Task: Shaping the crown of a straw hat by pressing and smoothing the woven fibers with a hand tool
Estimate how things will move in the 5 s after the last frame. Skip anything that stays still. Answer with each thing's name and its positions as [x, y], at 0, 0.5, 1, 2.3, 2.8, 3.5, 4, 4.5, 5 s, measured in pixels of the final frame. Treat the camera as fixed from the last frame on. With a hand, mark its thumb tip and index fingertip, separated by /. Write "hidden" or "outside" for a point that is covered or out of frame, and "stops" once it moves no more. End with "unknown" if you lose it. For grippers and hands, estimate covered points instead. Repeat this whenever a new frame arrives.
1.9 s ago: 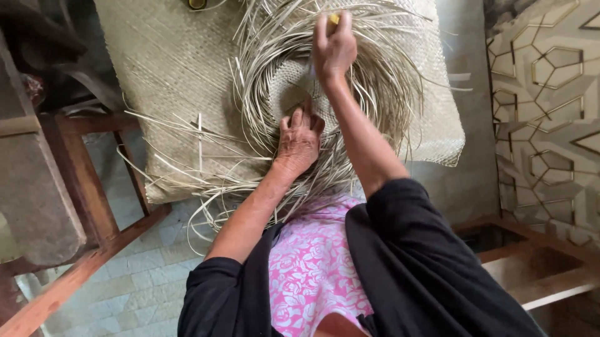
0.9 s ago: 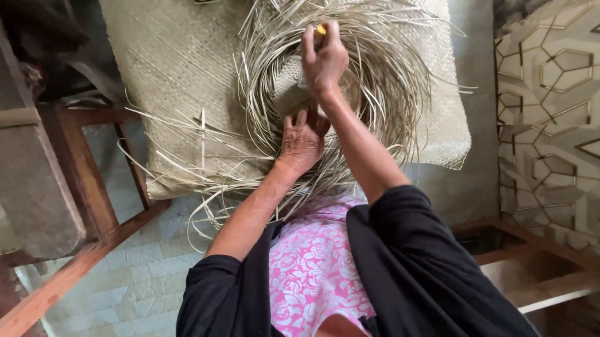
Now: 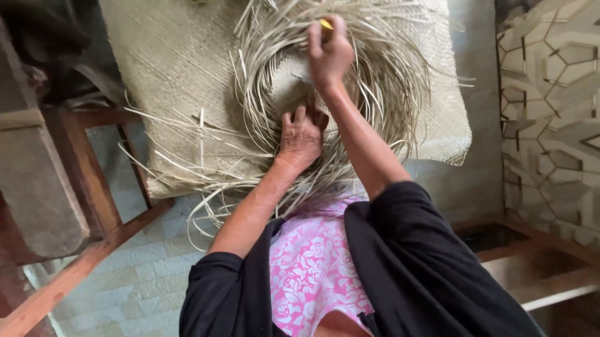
yellow-handled hand tool: [325, 34] [342, 53] [325, 22] [329, 15] [322, 10] [325, 40] [319, 37] [317, 34] [306, 34]
left hand: [317, 127]/[323, 113] [309, 106]/[310, 103] [297, 125]/[289, 110] [322, 124]/[321, 116] [320, 129]/[322, 119] [316, 128]/[320, 115] [320, 124]/[321, 119] [322, 126]/[324, 111] [323, 128]/[326, 111]
right hand: [315, 22]/[319, 23] [332, 42]/[335, 45] [318, 18]/[327, 16] [322, 6]/[331, 11] outside/[323, 12] [315, 26]/[320, 26] [310, 23]/[316, 27] [305, 21]/[311, 25] [297, 19]/[305, 24]

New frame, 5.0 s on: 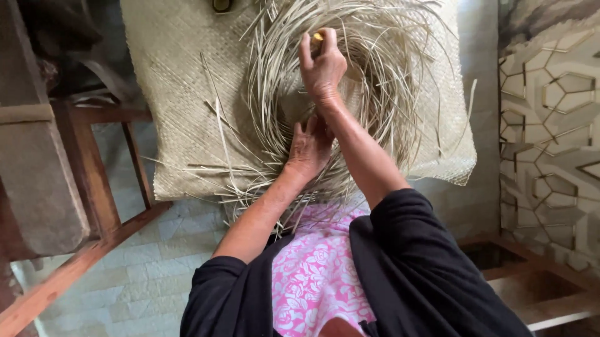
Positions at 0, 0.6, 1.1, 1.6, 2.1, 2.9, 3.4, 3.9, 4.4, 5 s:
unfinished woven straw hat: [322, 95] [320, 90] [320, 98] [309, 97] [312, 98] [315, 97] [315, 97] [314, 100] [309, 96] [311, 94]
yellow-handled hand tool: [317, 45] [333, 21] [356, 86] [346, 36] [325, 29] [334, 53] [330, 44] [324, 45] [345, 74] [332, 58]
left hand: [328, 137]/[332, 120] [324, 133]/[327, 125] [299, 89]/[303, 92] [320, 135]/[314, 126] [321, 132]/[320, 115] [325, 131]/[324, 120] [322, 129]/[323, 115] [322, 131]/[321, 119] [293, 96]/[294, 94] [314, 131]/[314, 107]
right hand: [309, 30]/[317, 34] [322, 18]/[327, 29] [349, 75]/[354, 78] [337, 28]/[347, 31] [318, 21]/[327, 24] [325, 41]/[327, 44] [324, 31]/[327, 38] [318, 34]/[324, 34] [340, 63]/[344, 68] [325, 48]/[328, 54]

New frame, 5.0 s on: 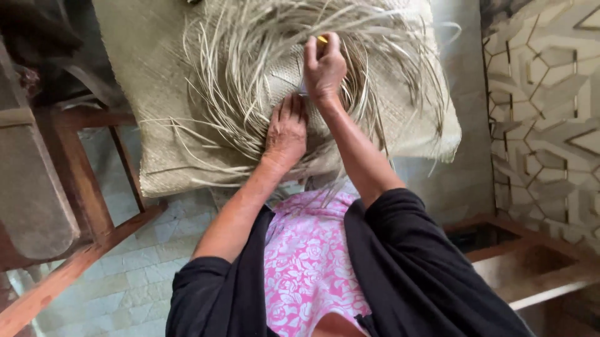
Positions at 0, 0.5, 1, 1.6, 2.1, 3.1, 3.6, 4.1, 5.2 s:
yellow-handled hand tool: [320, 48] [315, 38] [320, 24] [302, 24] [304, 31] [341, 33] [315, 12] [310, 7] [309, 14]
left hand: [304, 122]/[303, 98] [308, 121]/[307, 103] [302, 120]/[308, 98] [308, 119]/[307, 108] [311, 121]/[306, 110] [299, 117]/[301, 99] [309, 124]/[310, 104] stops
right hand: [313, 38]/[315, 43] [308, 27]/[313, 33] [309, 13]/[320, 24] [292, 13]/[304, 32] [296, 27]/[304, 26] [331, 25]/[336, 34] [311, 5]/[316, 11] outside/[309, 7] [301, 6]/[304, 9]

